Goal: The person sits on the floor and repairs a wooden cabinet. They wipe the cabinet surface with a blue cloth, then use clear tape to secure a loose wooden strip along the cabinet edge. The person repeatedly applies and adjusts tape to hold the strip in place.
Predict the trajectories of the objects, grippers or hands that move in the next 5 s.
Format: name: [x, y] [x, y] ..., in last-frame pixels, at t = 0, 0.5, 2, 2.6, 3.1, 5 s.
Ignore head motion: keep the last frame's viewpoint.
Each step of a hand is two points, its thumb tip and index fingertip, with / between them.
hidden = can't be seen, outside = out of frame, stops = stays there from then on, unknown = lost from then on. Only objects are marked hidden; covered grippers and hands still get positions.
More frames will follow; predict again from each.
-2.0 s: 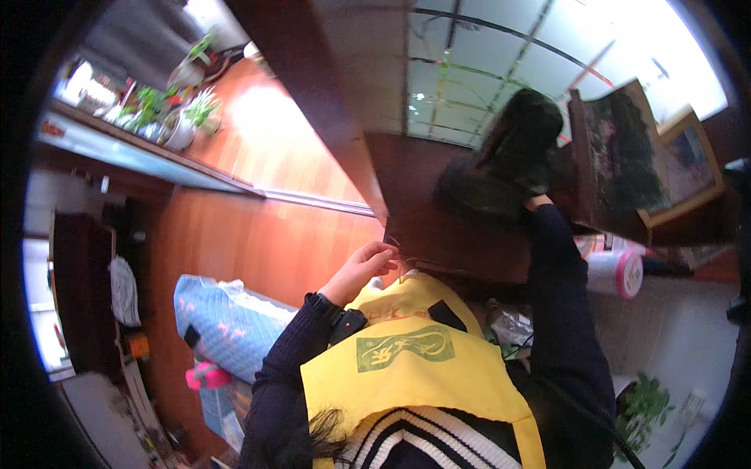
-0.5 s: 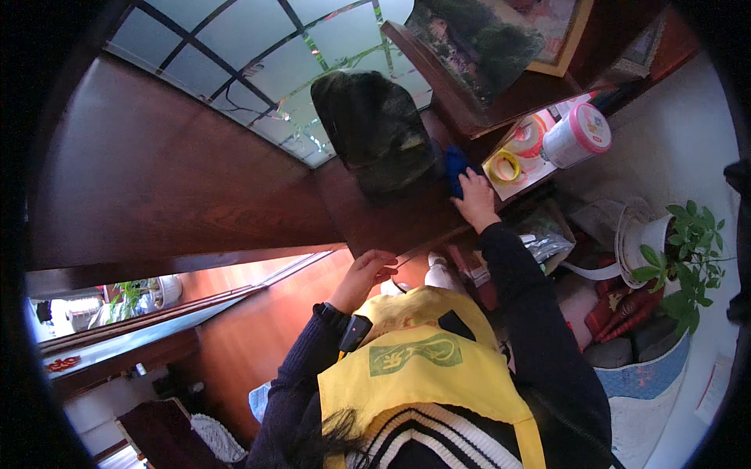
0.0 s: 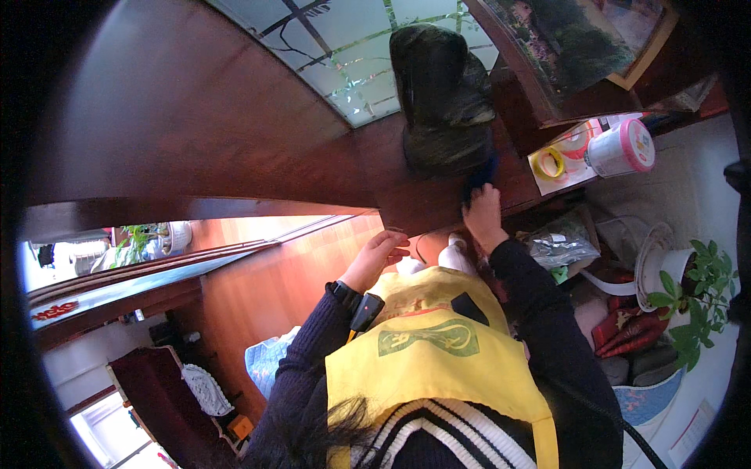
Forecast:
blue cloth: [479, 176] [393, 213] [338, 110] [240, 56] [309, 143] [408, 113]
left hand: [397, 237]/[406, 238] [368, 244]/[377, 244] [338, 255]/[349, 256] [326, 240]/[338, 240] [351, 235]/[362, 235] [328, 250]/[338, 251]
right hand: [466, 207]/[474, 195] [393, 216]/[397, 205] [337, 123]/[337, 112] [168, 10]/[166, 4] [324, 182]/[309, 151] [406, 123]/[411, 119]

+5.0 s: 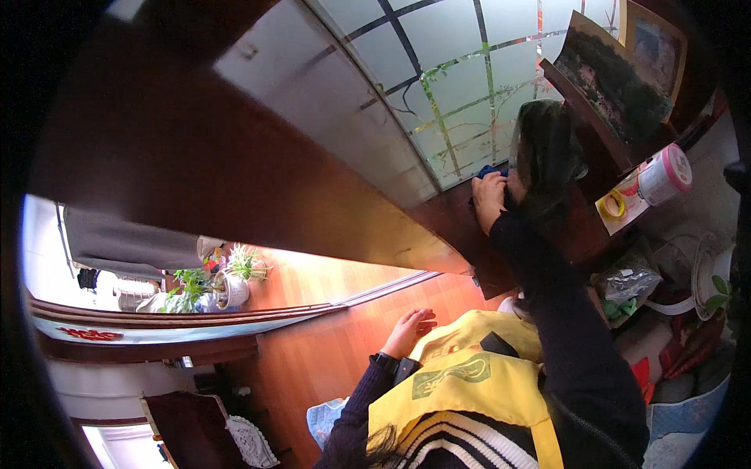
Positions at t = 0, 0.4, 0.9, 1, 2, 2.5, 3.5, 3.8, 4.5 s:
blue cloth: [486, 175] [493, 202] [478, 210] [481, 210] [540, 219] [545, 214] [543, 225] [557, 162] [548, 144]
thin wooden edge strip: hidden hidden hidden hidden [517, 286] [537, 277] [531, 281] stops
left hand: [420, 311]/[430, 311] [421, 300]/[433, 300] [443, 298]/[453, 297] [449, 297]/[459, 297] [491, 271]/[497, 272] [504, 266]/[510, 267] [495, 274]/[501, 274] [493, 276]/[498, 275] [481, 287]/[487, 286]
right hand: [485, 185]/[488, 180] [494, 223]/[498, 223] [488, 224]/[484, 220] [490, 230]/[486, 226] [537, 236]/[539, 216] [538, 237]/[540, 223] [554, 214]/[553, 205] [572, 152]/[569, 145] [543, 144]/[537, 151]

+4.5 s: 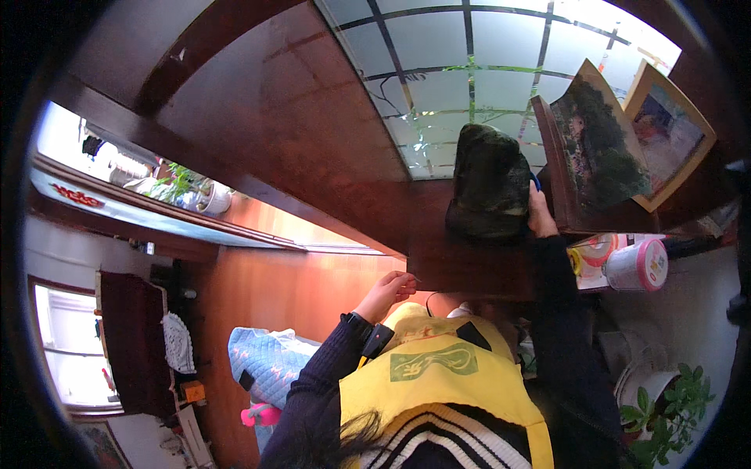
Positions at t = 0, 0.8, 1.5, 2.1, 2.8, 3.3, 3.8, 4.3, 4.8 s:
blue cloth: [535, 182] [526, 182] [521, 191] [514, 135] [481, 206] [488, 256] [541, 252] [516, 256] [516, 256]
left hand: [405, 275]/[412, 278] [435, 269]/[441, 273] [438, 276]/[443, 279] [436, 274]/[442, 278] [405, 272]/[415, 274] [428, 291]/[433, 293] [436, 315]/[437, 310] [425, 302]/[427, 307] [416, 290]/[418, 295]
right hand: [528, 179]/[523, 183] [498, 193]/[525, 175] [492, 216]/[508, 193] [477, 158]/[472, 140] [466, 222]/[457, 211] [493, 268]/[487, 251] [566, 237]/[560, 231] [536, 302]/[534, 305] [527, 293]/[526, 295]

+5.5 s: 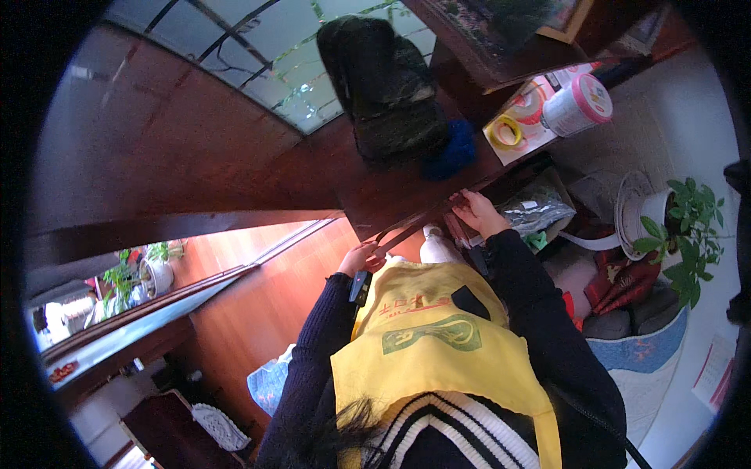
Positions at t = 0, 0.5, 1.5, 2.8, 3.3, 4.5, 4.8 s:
left hand: [371, 241]/[375, 243] [366, 243]/[370, 245] [363, 245]/[368, 251] [361, 243]/[365, 243] [357, 239]/[362, 237] [351, 244]/[353, 243] [346, 243]/[349, 242]
right hand: [463, 191]/[461, 189] [459, 197]/[459, 197] [457, 199]/[455, 198] [457, 193]/[457, 194] [461, 192]/[457, 194] [493, 149]/[497, 143] [504, 129]/[508, 125]

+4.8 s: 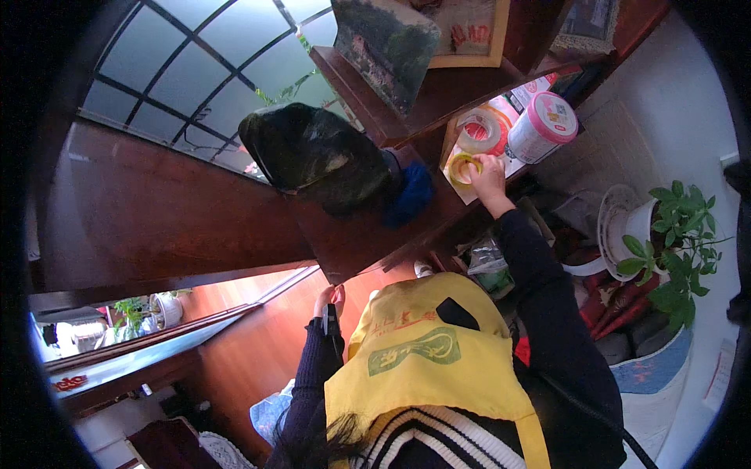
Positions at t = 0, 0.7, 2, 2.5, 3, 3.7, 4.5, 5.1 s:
blue cloth: [410, 195] [410, 195] [410, 195] [413, 190] [444, 163] [382, 289] [360, 277] [361, 283]
clear tape roll: [478, 129] [490, 126] [374, 276] [357, 246] stops
thin wooden edge strip: [383, 261] [385, 261] [364, 271] [370, 266] [376, 268] [362, 278] [347, 290] [347, 290]
left hand: [329, 286]/[333, 285] [327, 290]/[332, 292] [361, 270]/[359, 259] [355, 274]/[353, 266] [350, 275]/[356, 270] [358, 287]/[381, 288] [347, 277]/[354, 275] [357, 288]/[360, 276]
right hand: [469, 165]/[473, 159] [473, 134]/[480, 128] [393, 274]/[398, 258] [404, 219]/[397, 207] [446, 169]/[451, 157] [373, 289]/[373, 280] [400, 280]/[404, 278] [400, 278]/[403, 279]

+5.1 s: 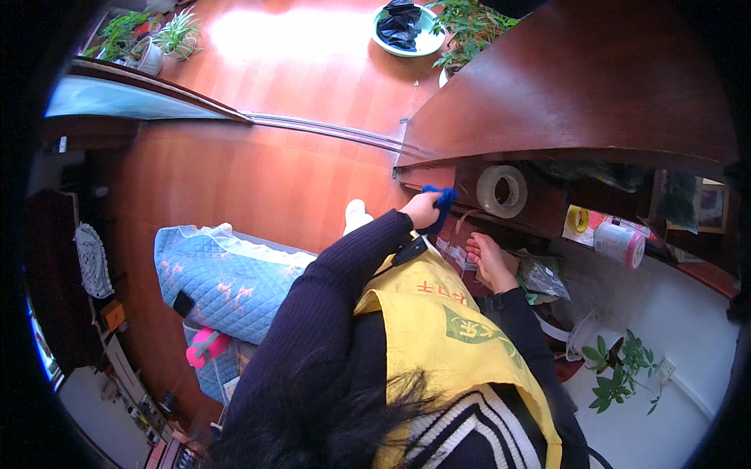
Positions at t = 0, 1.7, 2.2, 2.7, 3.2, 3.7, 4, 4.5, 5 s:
blue cloth: [439, 206] [559, 206] stops
clear tape roll: [501, 191] [496, 220] [429, 254] [386, 258] [377, 243] [345, 232] [343, 230] [341, 216] [350, 219]
left hand: [438, 209]/[446, 201] [425, 204]/[427, 200] [419, 246]/[424, 194] [386, 273]/[380, 201] [357, 233]/[372, 195] [363, 228]/[352, 183] [360, 227]/[347, 185] [362, 212]/[348, 174] [372, 208]/[372, 163]
right hand: [476, 234]/[471, 235] [503, 220]/[495, 211] [448, 282]/[438, 253] [401, 281]/[405, 247] [407, 261]/[399, 245] [400, 262]/[395, 249] [376, 231]/[379, 201] [378, 212]/[380, 205] [387, 193]/[396, 189]

